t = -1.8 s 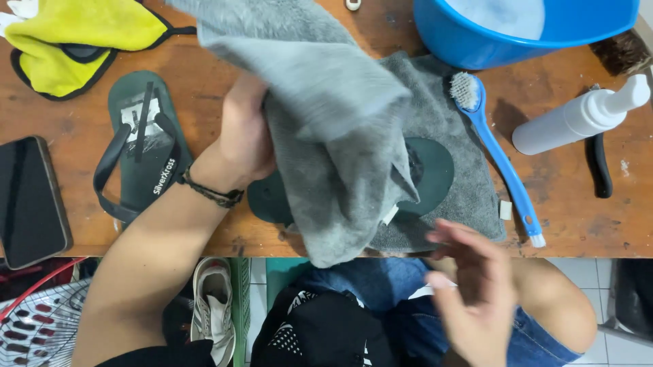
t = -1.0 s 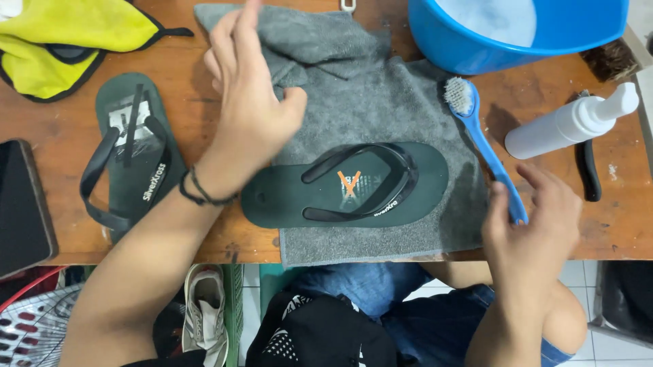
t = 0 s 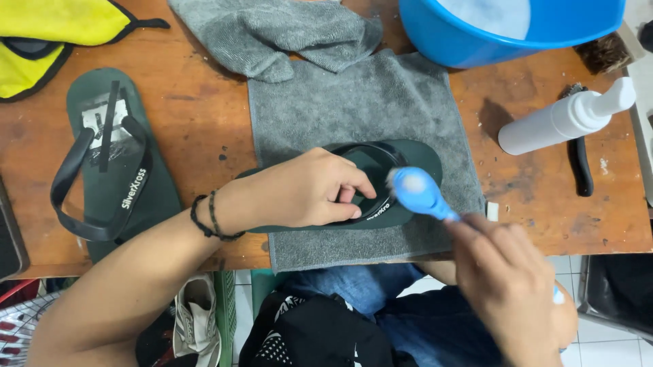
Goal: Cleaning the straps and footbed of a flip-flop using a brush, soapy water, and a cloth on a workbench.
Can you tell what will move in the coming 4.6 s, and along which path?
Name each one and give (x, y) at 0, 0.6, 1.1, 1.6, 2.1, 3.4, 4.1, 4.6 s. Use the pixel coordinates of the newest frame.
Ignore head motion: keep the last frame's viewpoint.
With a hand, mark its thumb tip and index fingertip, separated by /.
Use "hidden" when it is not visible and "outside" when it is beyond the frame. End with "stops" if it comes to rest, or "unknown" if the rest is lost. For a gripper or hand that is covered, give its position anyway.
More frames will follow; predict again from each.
blue scrub brush: (467, 229) (479, 232) (474, 222) (474, 236) (440, 244) (428, 259) (466, 252) (457, 237)
left hand: (359, 213)/(367, 204) (360, 224)/(347, 218) (353, 202)/(331, 204) (350, 203)/(325, 205) (333, 240)/(319, 211) (307, 230)/(278, 216) (298, 233)/(286, 214) (338, 180)/(371, 180)
right hand: (455, 240)/(445, 225) (452, 232)/(448, 220) (451, 218)/(447, 211) (443, 232)/(443, 215) (420, 242)/(417, 230) (406, 245)/(401, 238) (450, 233)/(452, 226) (439, 232)/(437, 227)

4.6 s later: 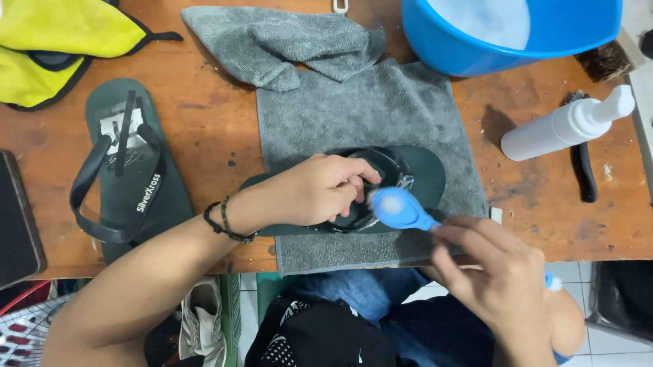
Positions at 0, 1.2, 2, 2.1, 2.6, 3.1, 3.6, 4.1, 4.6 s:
blue scrub brush: (461, 240) (482, 230) (470, 235) (479, 223) (488, 233) (485, 222) (498, 186) (537, 195) (519, 194)
right hand: (444, 234)/(442, 230) (447, 227)/(450, 220) (447, 229)/(446, 220) (450, 224)/(448, 218) (465, 225)/(462, 219) (463, 215)/(462, 208) (467, 194)/(467, 189) (491, 188)/(494, 191) (479, 191)/(481, 193)

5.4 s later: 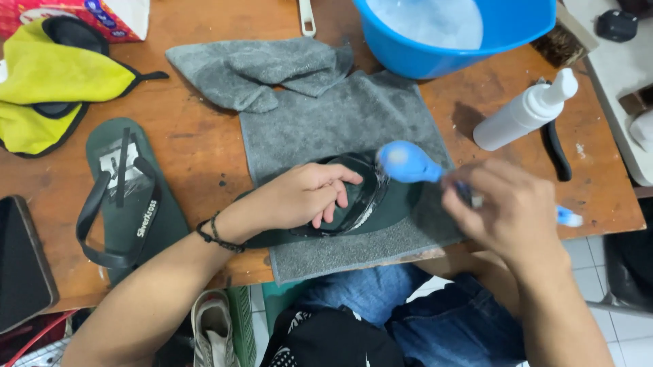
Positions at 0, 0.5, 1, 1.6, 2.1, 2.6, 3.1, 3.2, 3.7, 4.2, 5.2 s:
gray microfiber cloth: (260, 69) (260, 69) (260, 69) (260, 69) (260, 69) (260, 69) (260, 69) (260, 69) (260, 69) (260, 69) (327, 170)
blue scrub brush: (475, 187) (471, 191) (433, 224) (452, 190) (441, 208) (399, 195) (394, 204) (384, 214) (382, 212) (428, 179) (473, 194)
dark green flip-flop with orange logo: (330, 199) (330, 196) (331, 197) (331, 200) (333, 199) (333, 198) (335, 199) (333, 197) (333, 198) (349, 193) (349, 193)
left hand: (328, 186)/(361, 184) (331, 184)/(360, 185) (333, 184)/(360, 185) (311, 220)/(294, 183) (294, 218)/(298, 174) (284, 225)/(257, 191) (278, 228)/(254, 192) (278, 228)/(253, 192) (278, 227)/(254, 199) (272, 171)/(263, 152) (318, 178)/(309, 163)
right hand: (444, 185)/(445, 187) (429, 205)/(433, 200) (410, 233)/(412, 227) (425, 187)/(422, 183) (415, 200)/(413, 193) (363, 195)/(363, 191) (354, 199)/(360, 205) (348, 210)/(353, 212) (350, 198)/(361, 203) (404, 166)/(402, 161) (454, 187)/(448, 181)

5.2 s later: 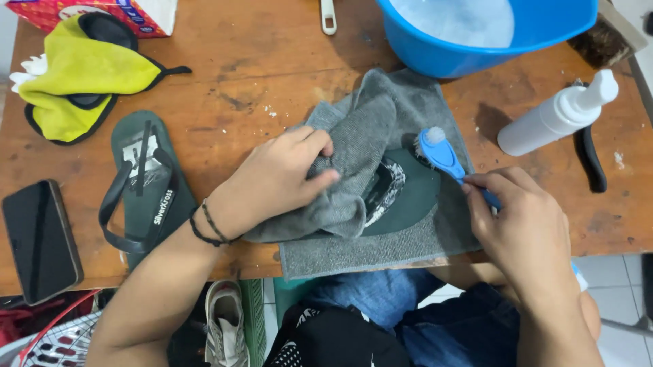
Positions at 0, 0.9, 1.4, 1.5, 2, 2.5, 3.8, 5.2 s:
gray microfiber cloth: (339, 168) (339, 169) (327, 175) (317, 160) (405, 191) (337, 168) (368, 270) (338, 234)
blue scrub brush: (492, 199) (480, 205) stops
left hand: (330, 176)/(321, 160) (332, 156)/(356, 124) (329, 140)/(339, 124) (318, 126)/(329, 110) (385, 201)/(398, 183) (342, 140)/(354, 127) (379, 254)/(367, 253) (345, 225)/(340, 236)
right hand: (472, 191)/(465, 184) (466, 198)/(464, 191) (462, 195)/(467, 196) (463, 194)/(470, 202) (463, 198)/(466, 197) (463, 198)/(468, 199) (464, 196)/(463, 194) (462, 195)/(464, 193)

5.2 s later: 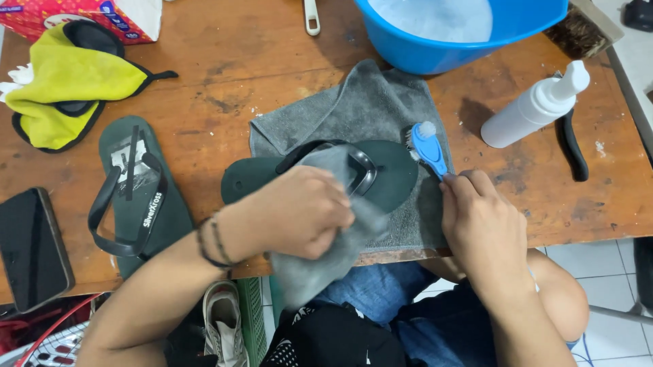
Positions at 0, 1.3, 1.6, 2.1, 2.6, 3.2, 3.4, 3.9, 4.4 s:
gray microfiber cloth: (326, 229) (232, 122) stops
blue scrub brush: (465, 202) (433, 238) (430, 237) (452, 238) (452, 244) (423, 261) (402, 248) (394, 266) (365, 294)
dark green flip-flop with orange logo: (320, 178) (324, 184) (324, 184) (316, 191) (322, 194) (331, 192) stops
left hand: (331, 219)/(327, 230) (325, 174)/(315, 160) (325, 170)/(318, 156) (325, 171)/(322, 154) (343, 184)/(310, 148) (355, 180)/(314, 147) stops
right hand: (447, 187)/(449, 186) (403, 231)/(398, 219) (395, 228)/(395, 222) (427, 222)/(428, 215) (430, 234)/(432, 225) (386, 249)/(385, 233) (381, 246)/(363, 234) (360, 259)/(355, 246) (345, 288)/(329, 266)

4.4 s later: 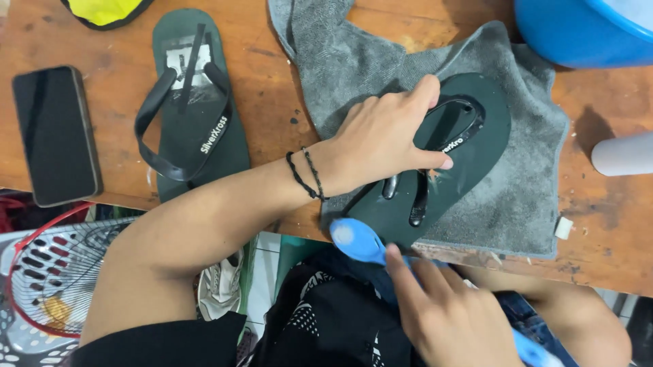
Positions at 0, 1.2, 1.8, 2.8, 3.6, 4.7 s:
blue scrub brush: (434, 291) (413, 290) (438, 317) (423, 301) (411, 295) (429, 324)
right hand: (410, 277)/(398, 249) (396, 283)/(387, 244) (423, 306)/(412, 271) (399, 291)/(389, 258) (396, 284)/(386, 246) (412, 291)/(406, 275)

